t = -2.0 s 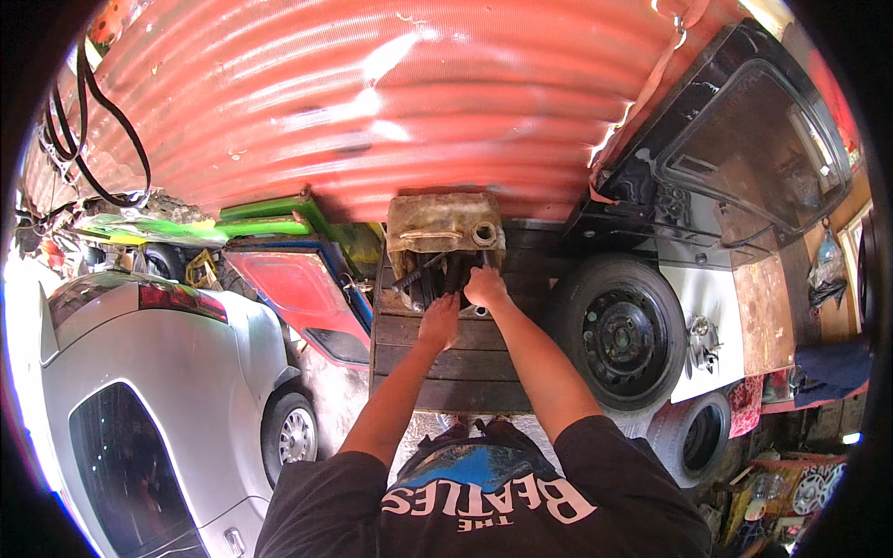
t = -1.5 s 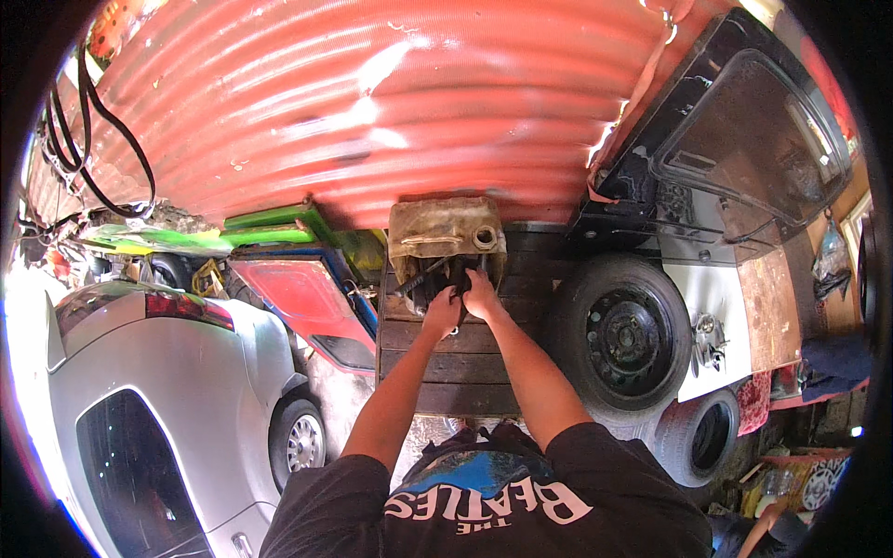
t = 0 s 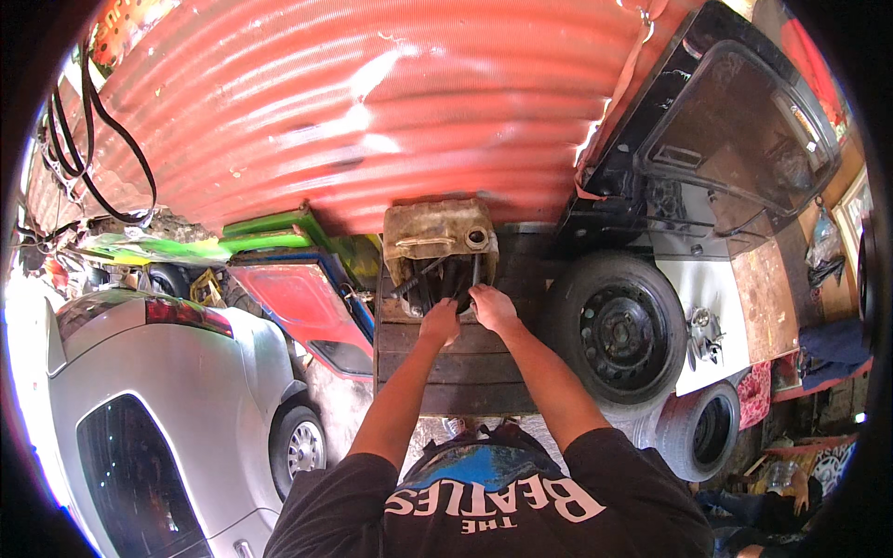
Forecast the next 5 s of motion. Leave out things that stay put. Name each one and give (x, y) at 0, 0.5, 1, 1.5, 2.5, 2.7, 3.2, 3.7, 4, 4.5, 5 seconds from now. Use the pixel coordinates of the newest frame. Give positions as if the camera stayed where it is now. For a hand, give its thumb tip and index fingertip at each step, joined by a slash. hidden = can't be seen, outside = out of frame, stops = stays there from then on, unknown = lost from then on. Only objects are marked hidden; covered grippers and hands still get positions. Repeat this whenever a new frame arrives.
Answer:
left hand: (456, 315)/(454, 305) (456, 315)/(455, 305) (457, 324)/(454, 308) (472, 315)/(473, 297) (557, 339)/(560, 329) (578, 354)/(581, 343) (611, 334)/(616, 319) (616, 340)/(615, 325) (644, 341)/(645, 321) (650, 349)/(651, 326) (654, 341)/(656, 325)
right hand: (473, 303)/(473, 293) (476, 317)/(471, 296) (470, 322)/(466, 300) (482, 327)/(485, 304) (566, 352)/(562, 346) (587, 369)/(582, 362) (620, 346)/(619, 337) (637, 347)/(634, 340) (651, 346)/(650, 338) (659, 360)/(658, 361) (654, 363)/(656, 362)

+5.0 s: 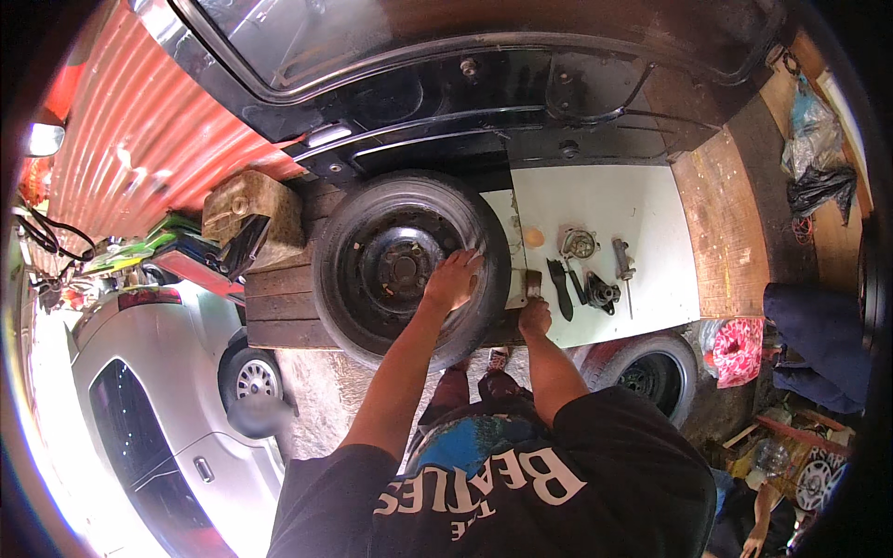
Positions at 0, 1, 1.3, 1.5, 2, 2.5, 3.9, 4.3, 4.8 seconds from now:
paintbrush with orange handle: (534, 290) (450, 234) (426, 245) (422, 246) (405, 250) (394, 245) (349, 246) (356, 239) (359, 243)
left hand: (472, 280)/(478, 258) (460, 260)/(453, 243) (402, 288)/(395, 268) (389, 297)/(375, 269) (392, 311)/(365, 272) (390, 311)/(364, 273) (392, 314)/(365, 276) (371, 287)/(352, 266) (346, 283)/(341, 255)
right hand: (529, 302)/(536, 300) (474, 249)/(477, 231) (444, 244)/(449, 235) (431, 241)/(439, 232) (412, 251)/(416, 243) (396, 246)/(403, 241) (352, 237)/(358, 230) (354, 237)/(365, 233) (356, 237)/(367, 234)

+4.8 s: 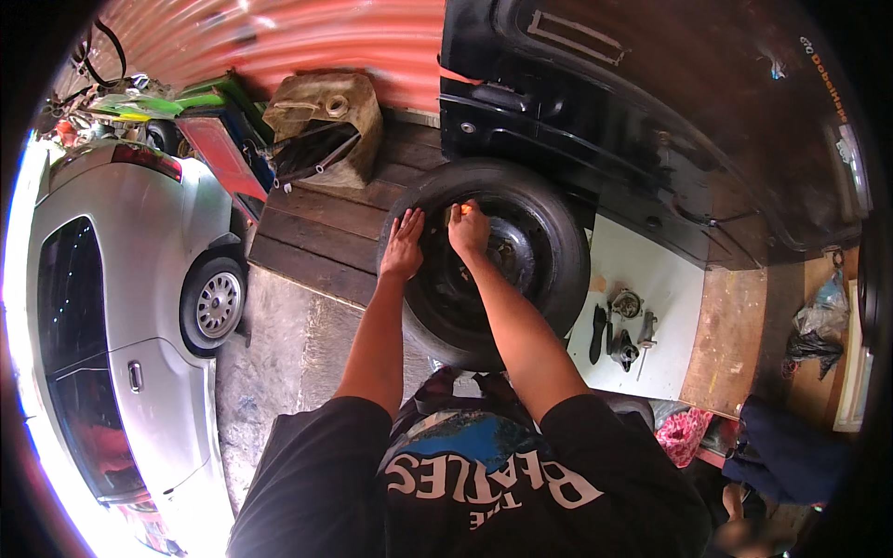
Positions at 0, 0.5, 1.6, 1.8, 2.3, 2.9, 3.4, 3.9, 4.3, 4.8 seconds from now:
paintbrush with orange handle: (459, 212) (445, 222) (489, 248) (510, 230) (512, 242) (512, 273) (497, 269) (501, 271) (472, 286) (497, 260)
right hand: (452, 203)/(462, 206) (449, 211)/(454, 222) (486, 237)/(495, 242) (504, 226)/(512, 225) (510, 243)/(516, 241) (514, 258)/(517, 261) (498, 271)/(502, 269) (505, 272)/(509, 268) (473, 292)/(476, 284) (501, 256)/(506, 254)

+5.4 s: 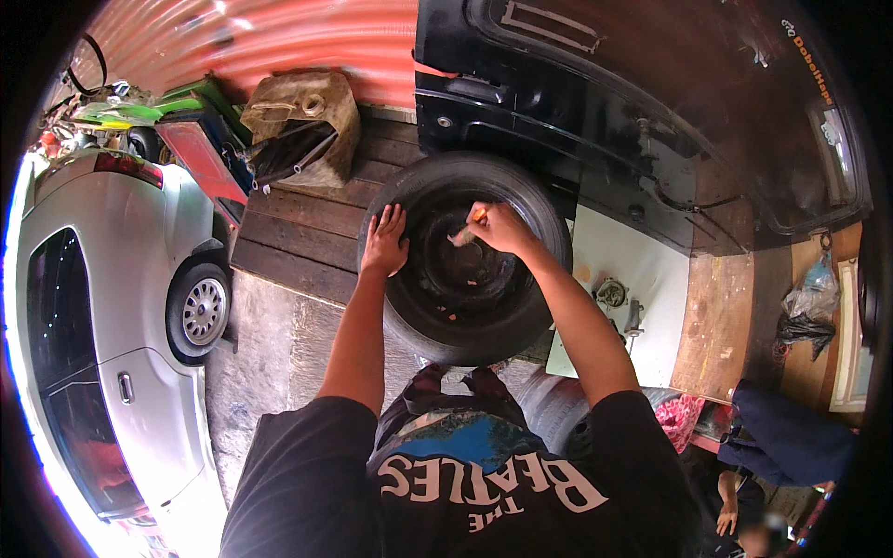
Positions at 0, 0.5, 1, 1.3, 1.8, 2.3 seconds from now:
paintbrush with orange handle: (469, 229) (472, 233) (479, 254) (482, 278) (473, 261) (509, 247)
right hand: (468, 227)/(472, 223) (468, 225)/(474, 225) (481, 259)/(481, 255) (490, 282)/(483, 274) (478, 263)/(477, 256) (510, 248)/(515, 245)

